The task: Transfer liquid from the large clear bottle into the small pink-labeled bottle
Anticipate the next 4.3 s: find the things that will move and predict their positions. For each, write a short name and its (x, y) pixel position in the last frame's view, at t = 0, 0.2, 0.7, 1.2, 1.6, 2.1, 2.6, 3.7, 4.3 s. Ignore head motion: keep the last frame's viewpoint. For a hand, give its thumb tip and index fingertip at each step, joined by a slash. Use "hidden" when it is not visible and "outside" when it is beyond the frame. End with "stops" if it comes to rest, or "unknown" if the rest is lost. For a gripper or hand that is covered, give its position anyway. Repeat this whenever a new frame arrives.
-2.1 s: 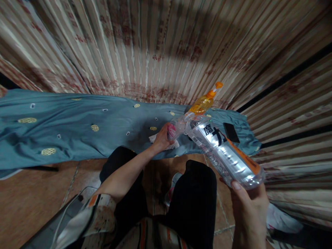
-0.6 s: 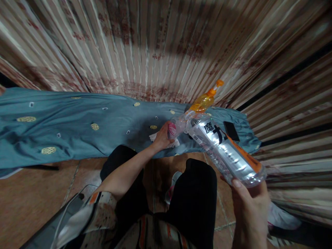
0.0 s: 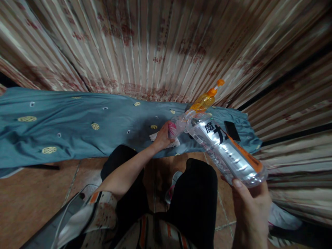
right hand: (230, 171)/(240, 162) (229, 172)/(240, 163) (228, 172)/(242, 163) (228, 172)/(244, 161) (228, 172)/(245, 160) (228, 172)/(243, 161) (228, 172)/(242, 162) (225, 173)/(242, 163) (221, 176)/(247, 162)

